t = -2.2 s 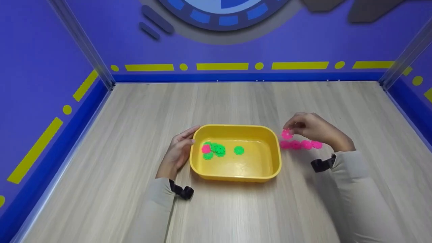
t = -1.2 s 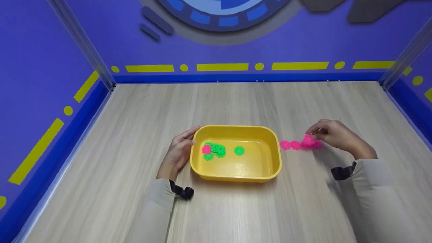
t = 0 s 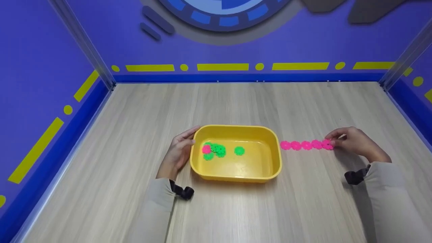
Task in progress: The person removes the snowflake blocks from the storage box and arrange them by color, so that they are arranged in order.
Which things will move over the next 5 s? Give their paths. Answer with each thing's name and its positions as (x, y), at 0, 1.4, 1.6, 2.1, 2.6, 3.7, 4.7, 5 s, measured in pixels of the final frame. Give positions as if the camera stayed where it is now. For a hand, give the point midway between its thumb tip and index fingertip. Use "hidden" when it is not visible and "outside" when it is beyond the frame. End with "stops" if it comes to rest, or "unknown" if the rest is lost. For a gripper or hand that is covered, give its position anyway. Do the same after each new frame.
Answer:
right hand: (330, 144) (328, 143) (326, 143) (323, 138) (313, 135) (278, 127) (248, 136) (240, 137)

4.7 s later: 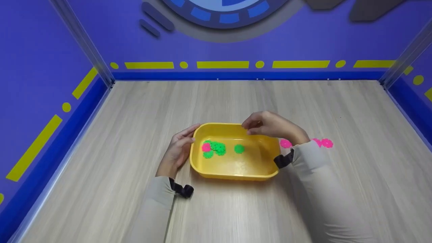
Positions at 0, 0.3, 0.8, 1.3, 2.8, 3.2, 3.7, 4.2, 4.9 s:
pink snowflake block: (206, 147) (206, 147) (206, 147) (206, 147) (206, 149) (208, 151) (209, 151) (211, 153) (213, 152)
right hand: (248, 134) (240, 135) (228, 139) (220, 143) (210, 152) (210, 154) (211, 156) (212, 156) (215, 152)

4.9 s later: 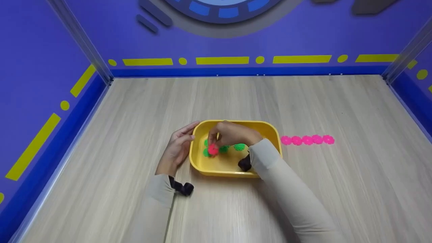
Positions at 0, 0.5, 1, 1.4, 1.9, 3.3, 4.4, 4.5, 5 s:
pink snowflake block: (213, 149) (217, 146) (223, 142) (231, 139) (243, 135) (268, 130) (289, 131) (291, 131) (303, 132)
right hand: (215, 149) (220, 144) (225, 141) (233, 139) (246, 135) (272, 131) (293, 131) (296, 131) (307, 132)

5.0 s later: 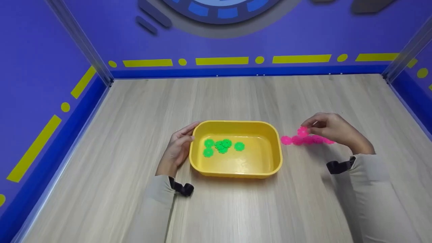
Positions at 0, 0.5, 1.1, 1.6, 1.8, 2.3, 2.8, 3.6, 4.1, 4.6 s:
pink snowflake block: (303, 132) (312, 132) (322, 133) (330, 135) (334, 136) (339, 138) stops
right hand: (307, 132) (317, 133) (327, 133) (334, 134) (337, 135) (343, 138) stops

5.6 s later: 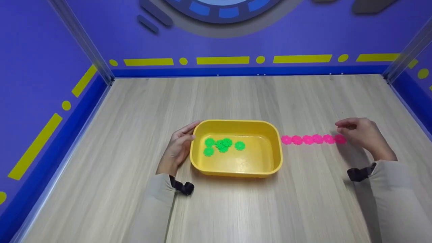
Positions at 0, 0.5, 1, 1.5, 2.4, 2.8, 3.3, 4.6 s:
right hand: (337, 130) (327, 125) (313, 123) (301, 122) (273, 125) (261, 128) (251, 133) (242, 147)

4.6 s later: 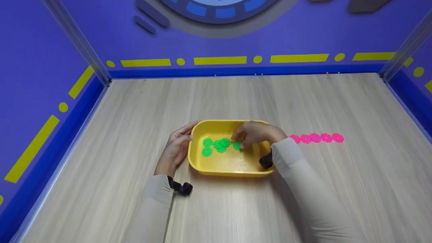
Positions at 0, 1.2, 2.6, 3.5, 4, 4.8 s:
green snowflake block: (238, 146) (238, 148) (240, 149) (243, 145) (251, 140) (265, 132)
right hand: (239, 147) (241, 151) (243, 151) (248, 146) (255, 141) (269, 133)

